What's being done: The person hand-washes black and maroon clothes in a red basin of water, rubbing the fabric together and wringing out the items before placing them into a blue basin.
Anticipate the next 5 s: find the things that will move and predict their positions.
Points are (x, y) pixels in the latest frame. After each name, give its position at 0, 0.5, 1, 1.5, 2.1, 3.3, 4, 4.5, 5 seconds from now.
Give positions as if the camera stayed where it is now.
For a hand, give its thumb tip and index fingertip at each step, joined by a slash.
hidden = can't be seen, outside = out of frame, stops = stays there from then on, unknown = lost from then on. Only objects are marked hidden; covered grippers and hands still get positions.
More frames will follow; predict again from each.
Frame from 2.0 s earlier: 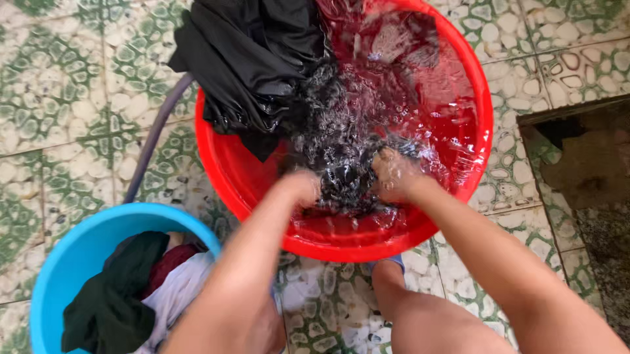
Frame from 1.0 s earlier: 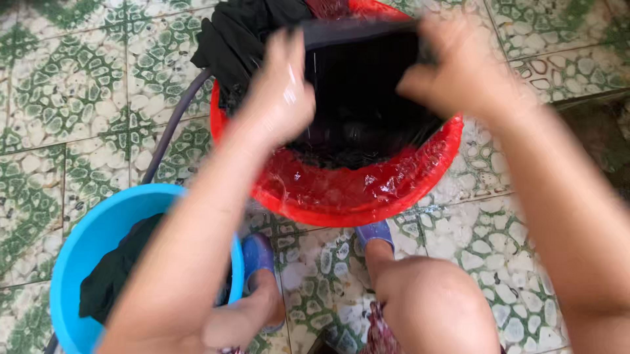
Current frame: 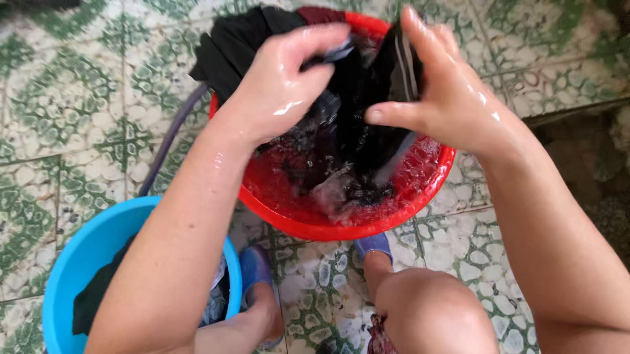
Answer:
black garment with white-striped trim: (364, 113) (370, 74) (377, 25) (302, 151) (294, 144) (303, 146) (326, 149) stops
left hand: (327, 69)/(346, 32) (331, 135)/(394, 147) outside (342, 135)/(351, 138) (367, 148)/(375, 140) (367, 150)/(376, 146) (387, 175)/(386, 183) (346, 142)/(359, 134) (351, 151)/(359, 157)

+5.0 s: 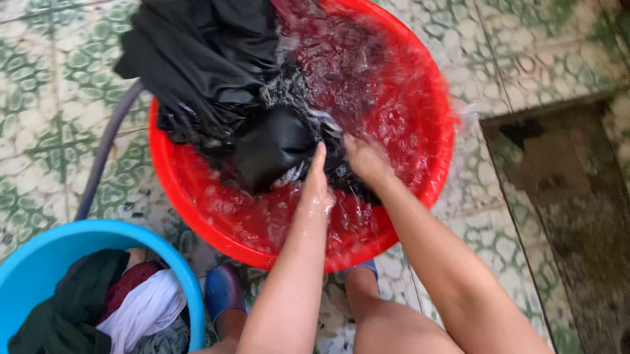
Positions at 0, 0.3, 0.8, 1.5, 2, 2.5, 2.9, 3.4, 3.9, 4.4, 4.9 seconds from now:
black garment with white-striped trim: (295, 149) (291, 156) (317, 155) (287, 146) (303, 142) (284, 134) (326, 184) (313, 148) (262, 169) (262, 167) (267, 160)
left hand: (320, 152)/(330, 156) (330, 149)/(346, 150) (330, 163)/(339, 165) (320, 141)/(333, 133) (322, 145)/(335, 139) (311, 145)/(328, 141) (359, 175)/(352, 185) (282, 163)/(269, 122) (300, 149)/(329, 171) (308, 153)/(337, 145) (324, 162)/(335, 150)
right hand: (352, 114)/(354, 118) (343, 160)/(352, 155) (336, 172)/(350, 131) (321, 149)/(315, 144) (333, 118)/(348, 114) (313, 178)/(315, 164) (358, 163)/(363, 106) (371, 170)/(374, 118) (353, 182)/(361, 165) (323, 161)/(333, 159) (321, 166)/(320, 161)

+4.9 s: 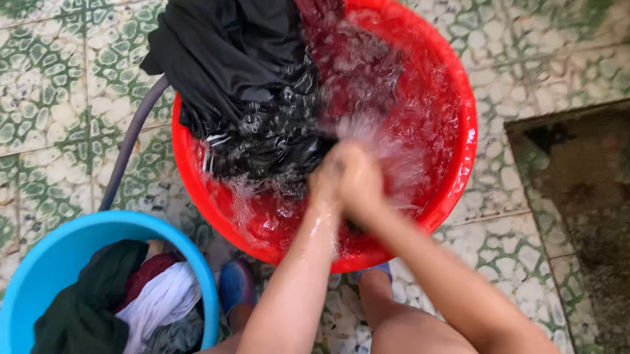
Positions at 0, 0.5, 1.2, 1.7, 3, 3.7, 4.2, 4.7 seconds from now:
black garment with white-striped trim: (281, 155) (283, 158) (308, 167) (289, 147) (322, 164) (333, 161) (361, 179) hidden
left hand: (337, 159)/(349, 147) (303, 134)/(343, 139) (317, 142)/(338, 143) (348, 146)/(353, 149) (299, 150)/(335, 139) (342, 144)/(356, 149) (350, 172)/(341, 158) (317, 97)/(300, 2)
right hand: (333, 163)/(333, 157) (317, 188)/(331, 174) (367, 144)/(373, 132) (346, 158)/(349, 162) (350, 177)/(337, 142) (358, 180)/(348, 127) (385, 150)/(369, 125) unknown

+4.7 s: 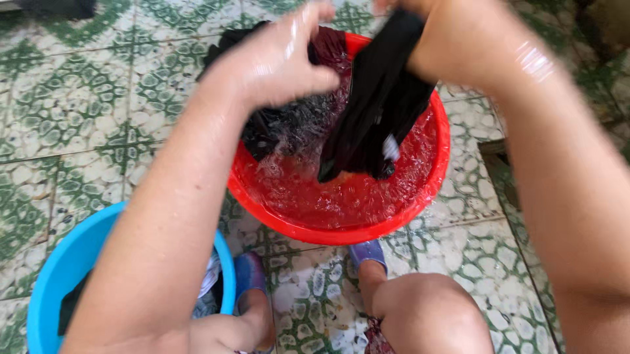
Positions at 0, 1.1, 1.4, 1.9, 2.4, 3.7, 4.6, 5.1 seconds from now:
black garment with white-striped trim: hidden (362, 99) (341, 104) (356, 125) (344, 164) (308, 84) (307, 90) (262, 78)
left hand: (334, 80)/(326, 24) (387, 164)/(373, 27) (392, 107)/(387, 65) (381, 133)/(401, 134) (389, 128)/(386, 123) (342, 91)/(348, 53) (369, 138)/(368, 122) (296, 44)/(308, 47)

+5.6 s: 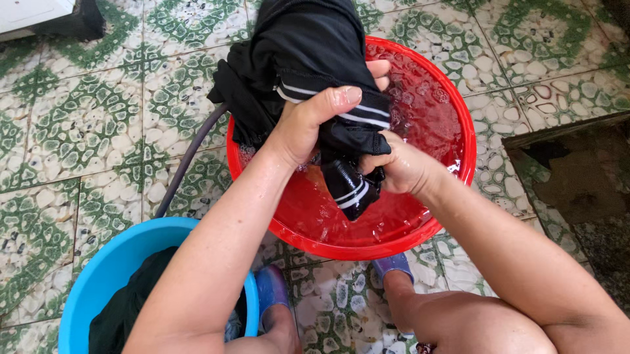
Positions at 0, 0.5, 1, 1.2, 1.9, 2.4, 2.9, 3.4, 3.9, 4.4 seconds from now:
black garment with white-striped trim: (325, 88) (306, 92) (307, 98) (365, 178) (146, 227) (176, 272) (167, 294) stops
maroon garment: (399, 98) (399, 98) (399, 98) (399, 98) (399, 98) (370, 66) (394, 46) (412, 90) (404, 91) (391, 113)
left hand: (353, 90)/(368, 72) (304, 42)/(330, 53) (377, 125)/(371, 106) (369, 147)/(363, 130) (234, 242)/(225, 234) (222, 288)/(207, 282) (336, 163)/(329, 148) (386, 142)/(359, 132) (331, 143)/(326, 139) (346, 163)/(345, 157)
right hand: (363, 172)/(336, 140) (322, 198)/(373, 101) (378, 97)/(345, 106) (411, 127)/(386, 129) (364, 147)/(362, 131) (354, 132)/(375, 97) (408, 111)/(408, 110) (471, 164)/(460, 160) (385, 143)/(408, 113) (393, 163)/(390, 152)

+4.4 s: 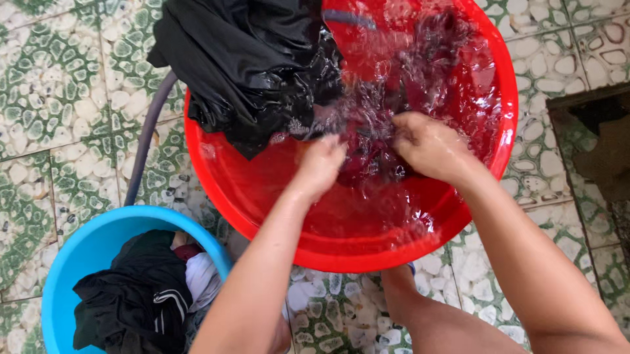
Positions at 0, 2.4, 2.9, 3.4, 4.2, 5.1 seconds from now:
maroon garment: (389, 128) (389, 157) (368, 111) (419, 28) (302, 116) (296, 116)
left hand: (345, 148)/(346, 138) (183, 118)/(230, 67) (333, 131)/(399, 193) outside (363, 146)/(390, 138) (374, 144)/(387, 134)

